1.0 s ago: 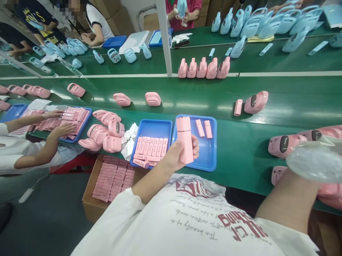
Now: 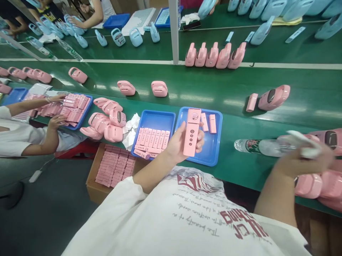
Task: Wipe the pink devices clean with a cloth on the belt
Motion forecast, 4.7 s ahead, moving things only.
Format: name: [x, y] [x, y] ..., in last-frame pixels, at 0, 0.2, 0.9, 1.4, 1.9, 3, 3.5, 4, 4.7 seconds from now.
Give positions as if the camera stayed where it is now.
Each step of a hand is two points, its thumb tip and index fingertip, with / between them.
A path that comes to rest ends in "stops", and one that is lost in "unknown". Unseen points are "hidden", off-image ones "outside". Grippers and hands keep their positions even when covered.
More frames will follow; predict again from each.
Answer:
white cloth: [304, 144] [285, 140] [209, 118] [261, 125] [204, 126] [204, 148] [213, 145] [214, 142] [210, 124]
pink toy microphone: [192, 132] [191, 132] [200, 144] [201, 138] [196, 148] [193, 131] [200, 116] stops
pink speaker with handle: [159, 89] [159, 89] [159, 89] [159, 89] [159, 89] [159, 89] [159, 89] [180, 78] [210, 132]
left hand: [184, 117]/[204, 126] [185, 119]/[205, 124] [182, 123]/[208, 127] [195, 123]/[206, 131] [187, 122]/[210, 131] [193, 125]/[196, 129] [188, 101]/[182, 100] [174, 84]/[174, 85] [205, 132]/[202, 127]
right hand: [295, 139]/[290, 140] [291, 139]/[284, 140] [197, 145]/[190, 133] [277, 122]/[265, 111] [200, 146]/[198, 130] [211, 139]/[205, 142] [220, 140]/[217, 140] [218, 137]/[216, 136] [217, 127]/[208, 131]

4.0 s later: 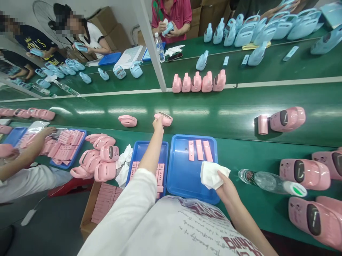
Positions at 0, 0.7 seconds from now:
white cloth: [213, 175] [202, 162]
pink speaker with handle: [164, 119] [198, 190]
left hand: [163, 116]/[163, 117] [197, 179]/[195, 166]
right hand: [216, 169]/[214, 166] [210, 168]/[203, 168]

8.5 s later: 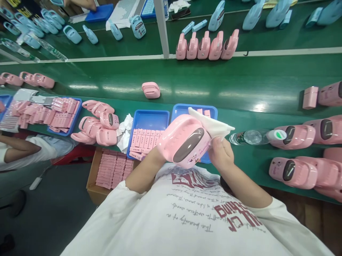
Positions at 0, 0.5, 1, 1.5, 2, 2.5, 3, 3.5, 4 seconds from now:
white cloth: [213, 124] [189, 142] [212, 119] [216, 122] [209, 112] [215, 120] [205, 112] [210, 110] [214, 109]
pink speaker with handle: hidden hidden hidden [182, 131] [197, 131] [191, 128] [201, 129] [197, 123] [195, 124]
right hand: [216, 140]/[196, 124] [194, 142]/[181, 141] [213, 122]/[200, 117] [213, 128]/[205, 120] [201, 117]/[195, 114] [214, 108]/[197, 110] [206, 114]/[202, 119] [215, 104]/[196, 110] [203, 112]/[203, 116]

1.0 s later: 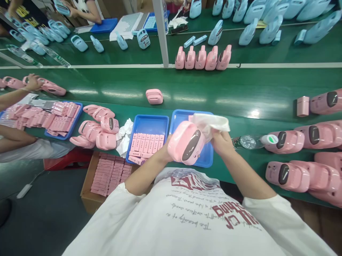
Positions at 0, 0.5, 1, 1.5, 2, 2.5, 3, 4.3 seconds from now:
white cloth: [211, 124] [214, 127] [208, 118] [213, 125] [203, 117] [208, 116] [212, 115] [203, 123]
pink speaker with handle: hidden [181, 135] [196, 136] [190, 132] [199, 133] [196, 128] [193, 129] [218, 91]
pink speaker with handle: [154, 96] [154, 96] [154, 96] [154, 96] [154, 96] [154, 96] [154, 96] [168, 94]
right hand: [212, 126]/[199, 123] [212, 133]/[204, 126] [200, 122]/[195, 119] [212, 114]/[196, 116] [205, 120]/[201, 124] [213, 111]/[195, 115] [201, 117]/[201, 121] [203, 129]/[206, 123]

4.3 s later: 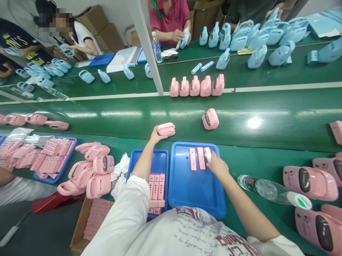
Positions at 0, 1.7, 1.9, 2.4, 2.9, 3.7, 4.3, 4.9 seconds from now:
white cloth: [208, 155] outside [223, 241] outside [274, 230] [253, 209] [170, 236] [268, 242]
pink toy microphone: [207, 150] [214, 131] stops
right hand: [209, 164]/[211, 155] outside [213, 254]/[204, 220] outside outside/[245, 227] [247, 220]/[230, 203] outside/[155, 235] [267, 249]/[240, 215]

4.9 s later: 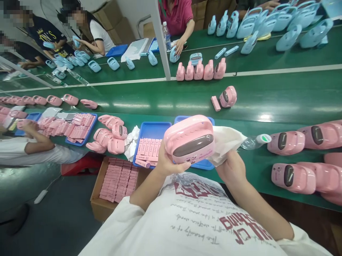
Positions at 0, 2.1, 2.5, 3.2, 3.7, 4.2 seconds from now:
white cloth: [227, 142] [229, 134] [243, 165] [247, 180] [250, 183] [251, 184]
pink speaker with handle: [190, 140] [213, 158] [212, 161] [233, 166] [240, 167] [239, 168]
left hand: [191, 165]/[178, 130] [199, 179]/[204, 147] [199, 179]/[204, 152] [219, 164]/[223, 161] [230, 164]/[233, 163] [231, 169]/[232, 164]
right hand: [224, 143]/[214, 136] [234, 134]/[218, 132] [233, 172]/[230, 154] [240, 177]/[241, 176] stops

